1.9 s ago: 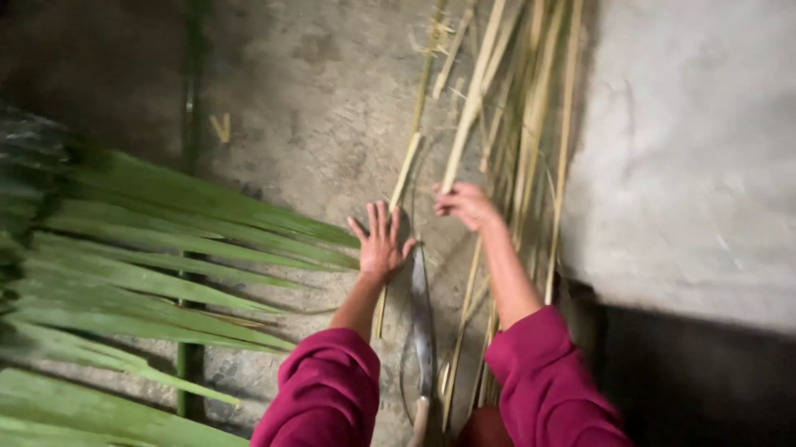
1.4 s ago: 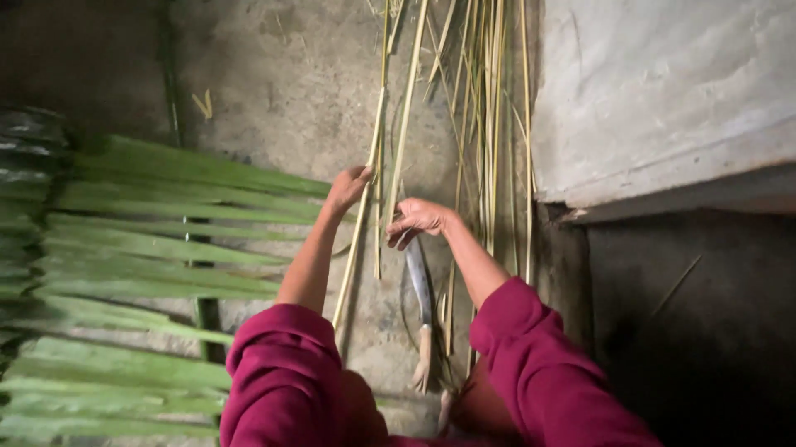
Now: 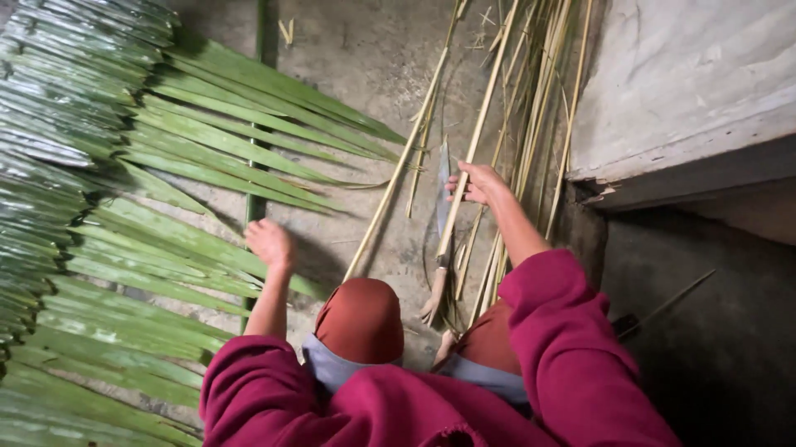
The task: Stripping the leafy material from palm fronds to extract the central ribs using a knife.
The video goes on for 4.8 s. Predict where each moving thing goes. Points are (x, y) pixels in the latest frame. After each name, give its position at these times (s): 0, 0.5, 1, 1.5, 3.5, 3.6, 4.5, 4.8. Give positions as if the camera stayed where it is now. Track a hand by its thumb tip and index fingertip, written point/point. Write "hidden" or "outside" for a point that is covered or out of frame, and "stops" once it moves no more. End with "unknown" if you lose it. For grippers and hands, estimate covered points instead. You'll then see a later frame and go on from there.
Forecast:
green palm frond stalk: (257, 174) (266, 175) (295, 176) (332, 183) (413, 191) (412, 192) (388, 189) (369, 187)
long split palm rib strip: (479, 127) (485, 112) (491, 101) (497, 101) (509, 150) stops
left hand: (267, 222)/(266, 226) (264, 222)/(255, 217) (299, 232)/(288, 214) (327, 246)/(322, 234) unknown
right hand: (461, 160)/(462, 169) (463, 161)/(465, 167) (465, 162)/(467, 168) (466, 167)/(471, 171) (425, 154)/(440, 154) (427, 153)/(440, 154) (355, 238)/(362, 231) (343, 260)/(344, 250)

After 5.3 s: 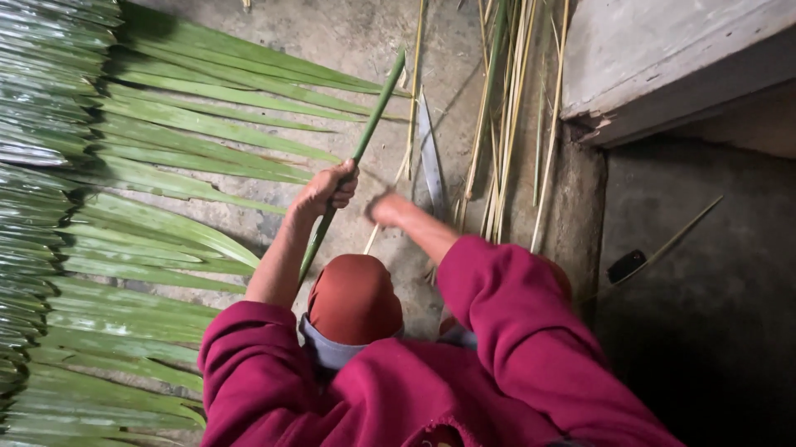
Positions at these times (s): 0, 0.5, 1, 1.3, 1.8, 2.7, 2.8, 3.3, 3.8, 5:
green palm frond stalk: (348, 174) (348, 175) (352, 176) (369, 187) (384, 190) (399, 175) (394, 169) (405, 94) (365, 83) (393, 116)
long knife with wooden handle: (434, 186) (434, 186) (434, 186) (441, 188) (443, 193) (446, 183) (454, 171) (515, 100) (500, 114) (584, 87)
pale palm rib strip: (386, 205) (398, 180) (389, 166) stops
left hand: (351, 160)/(350, 175) (347, 155)/(350, 183) (352, 159)/(358, 180) (370, 162)/(374, 190) (386, 175)/(385, 193) (416, 164)/(410, 165) (416, 136)/(408, 134) (412, 60)/(415, 90) (385, 69)/(375, 69) (414, 60)/(425, 77)
right hand: (376, 216)/(377, 221) (405, 147)/(397, 143) (391, 156)/(382, 152) (438, 214)/(456, 196) (443, 200)/(454, 196) (446, 184)/(457, 186) (452, 173)/(459, 177) (510, 79)/(502, 89) (476, 126)/(495, 117) (554, 111)/(572, 95)

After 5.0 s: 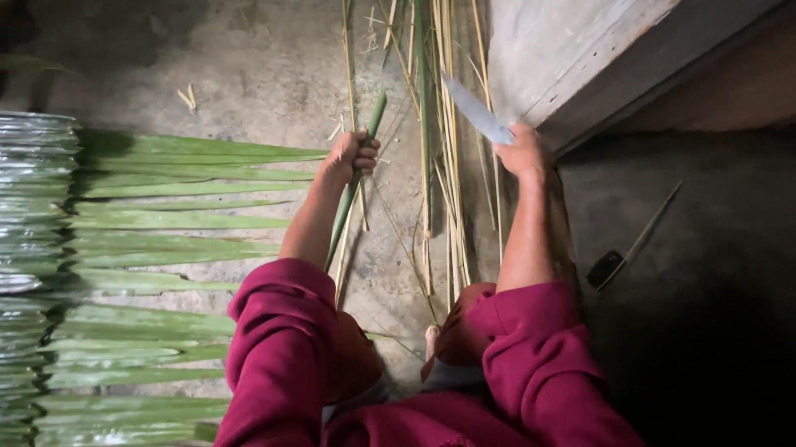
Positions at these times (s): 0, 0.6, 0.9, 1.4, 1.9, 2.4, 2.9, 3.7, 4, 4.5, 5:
green palm frond stalk: (353, 180) (363, 200) (364, 209) (365, 214) (366, 217) (368, 218) (369, 219) (372, 220) stops
long knife with wooden handle: (500, 137) (426, 115) (419, 117) stops
left hand: (362, 130)/(374, 143) (401, 162)/(383, 165) (401, 172)/(384, 169) (403, 177)/(387, 174) (404, 177)/(390, 173) (407, 177)/(392, 174) (409, 168)/(394, 174) (407, 170)/(399, 180) stops
right hand: (495, 148)/(508, 132) (404, 116)/(425, 124) (386, 123)/(424, 123) (382, 124)/(420, 121) (381, 124)/(418, 122) (388, 121)/(421, 124) (392, 121)/(419, 123) (394, 126)/(418, 131) stops

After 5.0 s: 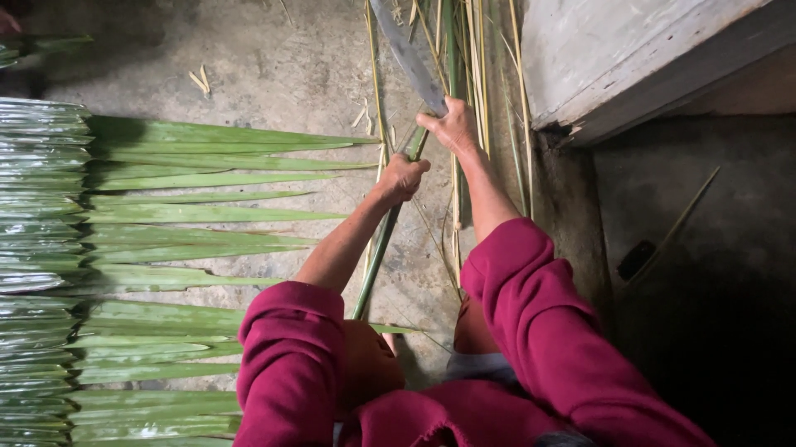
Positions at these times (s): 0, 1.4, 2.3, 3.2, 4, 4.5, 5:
long knife with wooden handle: (439, 107) (430, 109) (427, 107) (423, 107) (422, 106) (424, 111) (419, 107)
left hand: (425, 168)/(418, 180) (418, 169)/(413, 182) (415, 168)/(411, 181) (411, 167)/(408, 181) (410, 165)/(408, 175) (405, 163)/(408, 167) (398, 155)/(406, 158)
right hand: (411, 117)/(436, 124) (410, 117)/(434, 124) (403, 117)/(430, 124) (395, 118)/(425, 125) (394, 114)/(425, 123) (404, 114)/(420, 123) (421, 89)/(421, 129)

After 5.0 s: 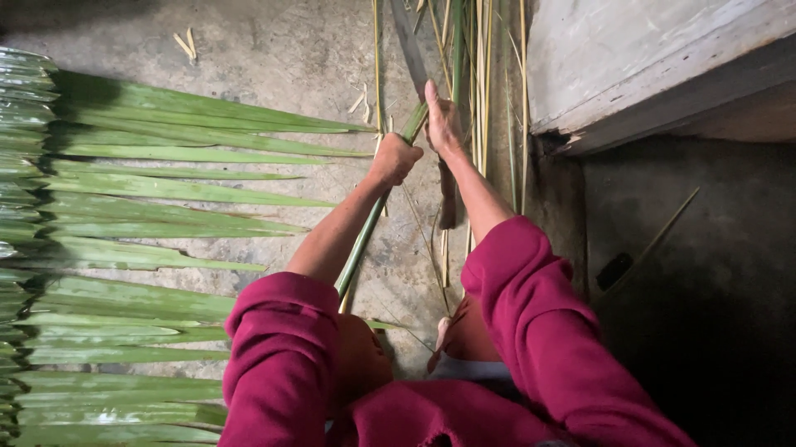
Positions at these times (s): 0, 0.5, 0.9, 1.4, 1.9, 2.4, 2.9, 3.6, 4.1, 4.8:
green palm frond stalk: (379, 205) (386, 203) (382, 191) (380, 172) (396, 179) (394, 153) (394, 155) (392, 174) (388, 168) (385, 161)
long knife with wooden handle: (428, 102) (439, 102) (428, 101) (408, 109) (439, 111) (417, 108) (420, 124) (415, 123) (410, 127) (399, 132)
left hand: (400, 149)/(407, 153) (414, 185)/(403, 195) (410, 163)/(400, 173) (410, 144)/(393, 164) (401, 168)/(409, 186) (399, 154)/(392, 163) (405, 154)/(392, 161) (386, 204)/(386, 212) (383, 191)/(376, 198) (396, 160)/(385, 170)
right hand: (432, 83)/(427, 124) (440, 78)/(448, 117) (436, 86)/(434, 125) (414, 92)/(413, 122) (452, 81)/(442, 122) (427, 96)/(421, 130) (441, 93)/(426, 134) (430, 112)/(412, 141) (429, 107)/(408, 147) (415, 123)/(397, 149)

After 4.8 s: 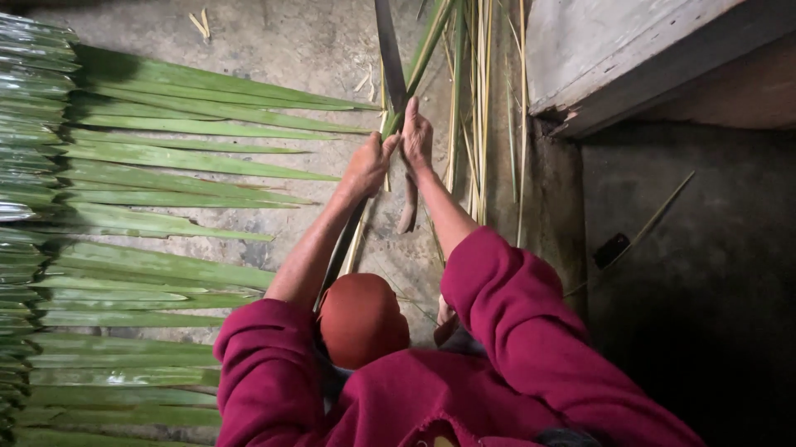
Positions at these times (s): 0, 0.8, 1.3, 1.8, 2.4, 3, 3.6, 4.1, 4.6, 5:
green palm frond stalk: (386, 139) (382, 158) (386, 151) (394, 141) (387, 141) (392, 129) (410, 124) (402, 133) (392, 152) (394, 155)
long knife with wooden handle: (400, 109) (408, 101) (404, 101) (411, 96) (392, 122) (407, 96) (424, 92) (401, 124) (415, 97) (421, 103)
left hand: (397, 137)/(386, 148) (389, 191)/(379, 190) (369, 96)/(387, 112) (424, 60)/(418, 90) (408, 43)/(420, 69) (410, 52)/(411, 72) (432, 48)/(428, 75) (421, 23)/(435, 49) (425, 155)/(401, 145) (425, 150)/(403, 148)
right hand: (417, 100)/(398, 127) (427, 86)/(413, 125) (424, 94)/(412, 127) (430, 100)/(406, 127) (410, 130)/(388, 155) (426, 73)/(404, 112) (437, 92)/(426, 128) (417, 130)/(402, 164) (430, 79)/(420, 117) (432, 76)/(425, 117)

